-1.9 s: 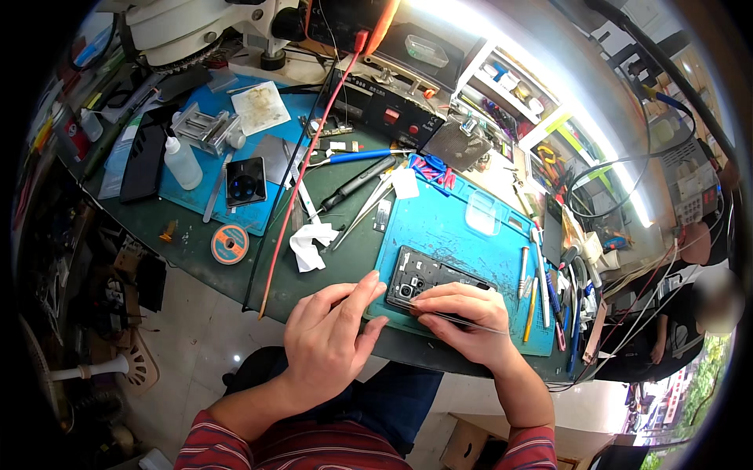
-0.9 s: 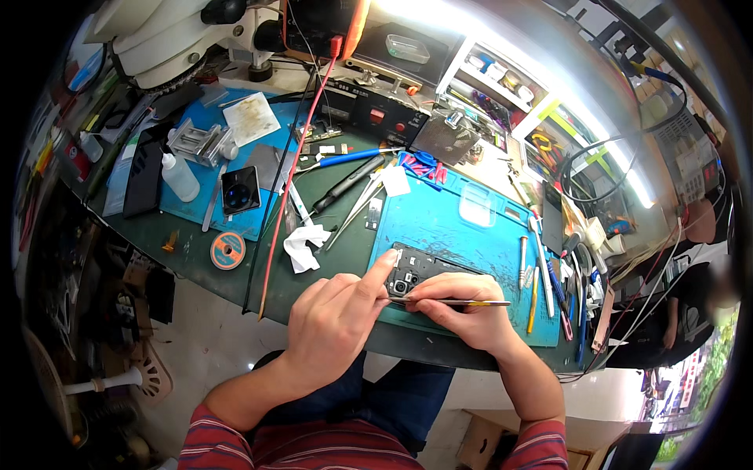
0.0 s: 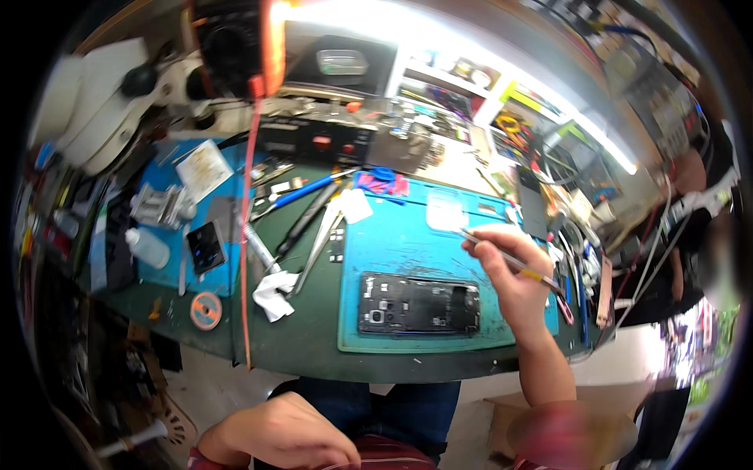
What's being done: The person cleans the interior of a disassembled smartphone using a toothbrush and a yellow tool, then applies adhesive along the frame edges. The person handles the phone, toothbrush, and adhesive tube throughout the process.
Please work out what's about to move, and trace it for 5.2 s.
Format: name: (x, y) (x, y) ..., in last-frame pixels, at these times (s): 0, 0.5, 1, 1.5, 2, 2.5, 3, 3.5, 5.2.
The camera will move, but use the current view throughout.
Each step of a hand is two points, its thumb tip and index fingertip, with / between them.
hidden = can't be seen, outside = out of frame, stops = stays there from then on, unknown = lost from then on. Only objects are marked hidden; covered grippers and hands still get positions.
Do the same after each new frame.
metal tweezers with yellow label: (509, 260) (548, 267) (513, 298) (516, 301) (526, 297) (506, 293) (508, 290) (508, 287) (515, 302)
left hand: (342, 457)/(358, 451) (302, 329)/(327, 311) (419, 378)/(417, 331) (415, 378)/(416, 331) (412, 373)/(417, 331) (419, 364)/(420, 327) (420, 365)/(422, 329) (421, 364)/(422, 329) (446, 383)/(451, 345)
right hand: (477, 248)/(473, 235) (527, 254)/(529, 243) (490, 296)/(488, 287) (492, 299)/(491, 291) (503, 288)/(501, 280) (482, 296)/(479, 281) (482, 293)/(479, 281) (486, 288)/(480, 279) (494, 301)/(490, 290)

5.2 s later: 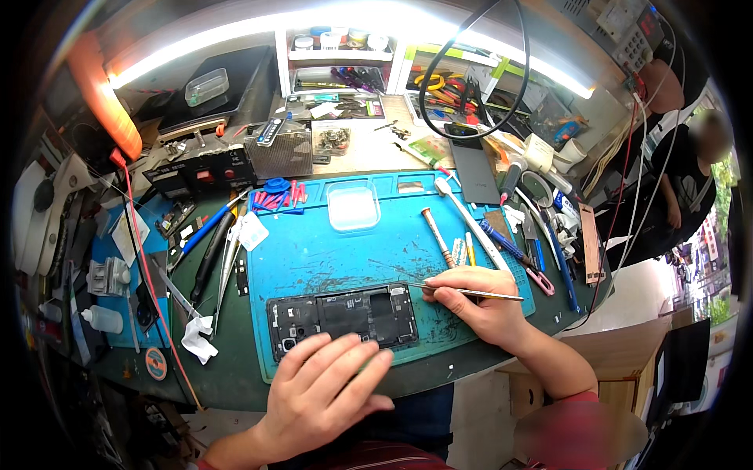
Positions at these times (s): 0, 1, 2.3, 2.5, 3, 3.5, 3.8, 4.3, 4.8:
metal tweezers with yellow label: (466, 291) (468, 289) (462, 374) (457, 376) (440, 377) (470, 362) (468, 406) (490, 368) (505, 335)
white toothbrush: (473, 223) (473, 223) (473, 223) (473, 223) (473, 223) (473, 223) (473, 223) (479, 230) (472, 311)
left hand: (390, 402)/(383, 361) (380, 381)/(372, 339) (392, 386)/(394, 346) (394, 385)/(393, 339) (394, 382)/(395, 337) (395, 381)/(397, 338) (388, 399)/(391, 389) (390, 422)/(410, 406) (390, 386)/(376, 334)
right hand: (437, 296)/(431, 284) (436, 291)/(429, 282) (442, 360)/(438, 345) (438, 360)/(435, 346) (427, 355)/(426, 339) (455, 338)/(452, 326) (438, 401)/(424, 394) (504, 262)/(508, 246) (502, 324)/(487, 303)

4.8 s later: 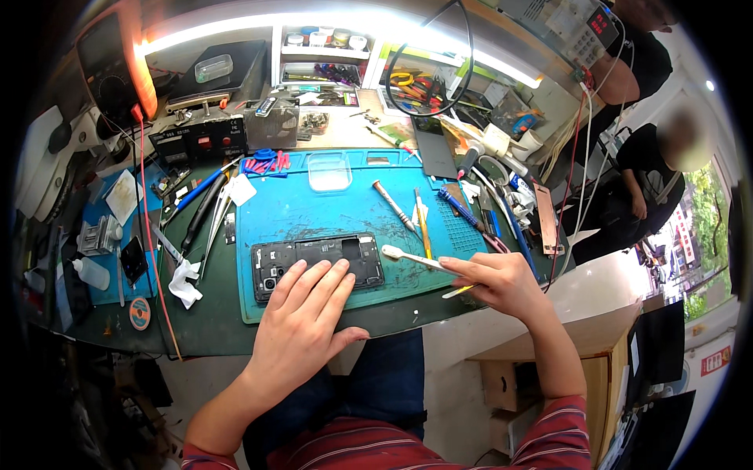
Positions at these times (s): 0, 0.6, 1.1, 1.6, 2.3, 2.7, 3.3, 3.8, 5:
metal tweezers with yellow label: (466, 288) (476, 301) (467, 319) (399, 371) (452, 272) (473, 226) hidden hidden hidden
white toothbrush: (433, 263) (428, 280) (432, 292) (358, 332) (469, 219) (468, 234) stops
left hand: (361, 334)/(347, 280) (345, 318)/(347, 276) (290, 259)/(306, 221) (253, 284)/(295, 236) (200, 295)/(216, 285) (254, 347)/(274, 335) (284, 316)/(258, 263) (281, 312)/(250, 266) (263, 310)/(230, 276)
right hand: (463, 280)/(447, 256) (461, 310)/(443, 291) (455, 320)/(443, 295) (394, 361)/(378, 334) (483, 245)/(487, 228) (493, 257)/(487, 235) (528, 179)/(527, 152) (500, 132)/(503, 113) (489, 106)/(492, 107)

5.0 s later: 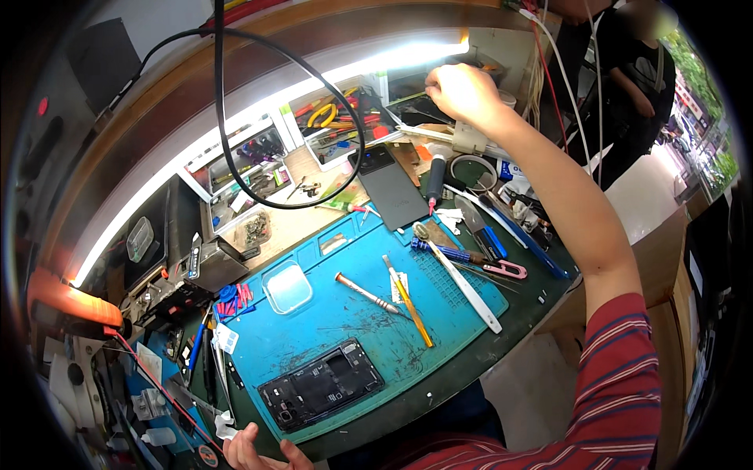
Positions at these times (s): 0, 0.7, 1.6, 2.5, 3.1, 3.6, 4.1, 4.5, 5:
white and blue B-7000 glue tube: (514, 175) (511, 169) (507, 166) (436, 432) (468, 449) outside outside (389, 361) (361, 422)
small white glue cap: hidden hidden hidden (412, 438) (420, 449) outside outside (250, 419) (244, 418)
left hand: (288, 439)/(248, 428) (258, 436)/(219, 432) (266, 428)/(233, 420) (418, 431)/(395, 400) (436, 454)/(426, 433) outside outside/(374, 462) (259, 422)/(248, 419) (329, 441)/(305, 438)
right hand: (429, 91)/(434, 89) (519, 173)/(520, 170) (503, 167)/(505, 162) (474, 378)/(458, 358) (492, 408)/(446, 398) outside/(444, 468) outside/(392, 440) (424, 301)/(388, 310) (374, 385)/(352, 380)

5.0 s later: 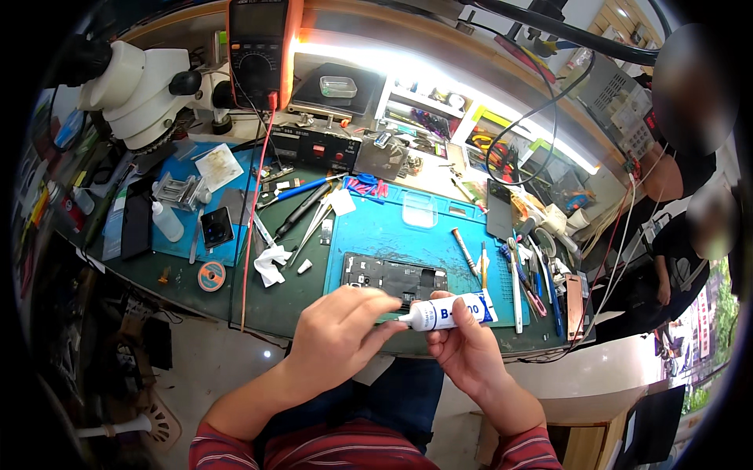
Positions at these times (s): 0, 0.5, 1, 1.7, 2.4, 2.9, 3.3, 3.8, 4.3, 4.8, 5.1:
white and blue B-7000 glue tube: (449, 313) (462, 332) (476, 276) (399, 267) stops
left hand: (394, 325)/(395, 303) (373, 354)/(375, 363) (285, 376)/(287, 365) (264, 397)/(255, 392) (263, 395)/(256, 388) (396, 369)/(387, 334) (391, 356)/(375, 322) stops
right hand: (463, 298)/(433, 293) (473, 321)/(450, 310) (486, 261)/(468, 258) (379, 279)/(368, 268) (374, 287)/(361, 272) (377, 271)/(366, 264) (372, 283)/(361, 272) stops

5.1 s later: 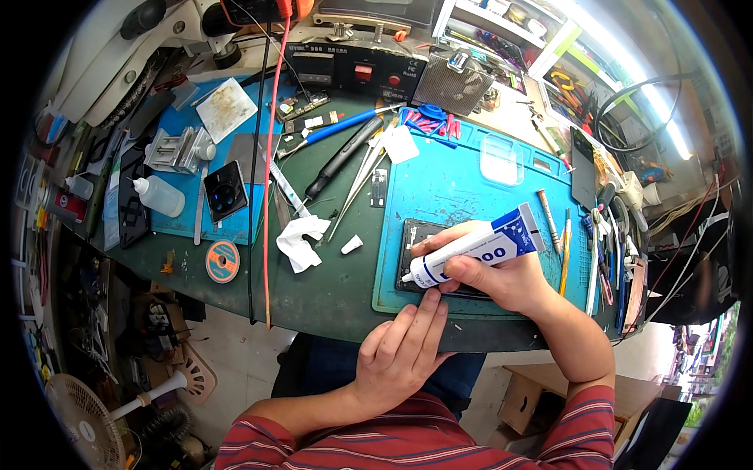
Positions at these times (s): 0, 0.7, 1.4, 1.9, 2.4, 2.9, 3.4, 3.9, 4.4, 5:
white and blue B-7000 glue tube: (475, 250) (475, 248) (476, 246) (476, 244) (477, 241) (478, 237) (479, 234) (480, 232) stops
right hand: (446, 265)/(427, 242) (446, 263)/(428, 241) (445, 262)/(427, 240) (447, 257)/(427, 238) (448, 251)/(429, 234) (448, 248)/(430, 230) (449, 245)/(432, 225) (449, 241)/(434, 220) (450, 236)/(435, 217) (453, 230)/(438, 212)

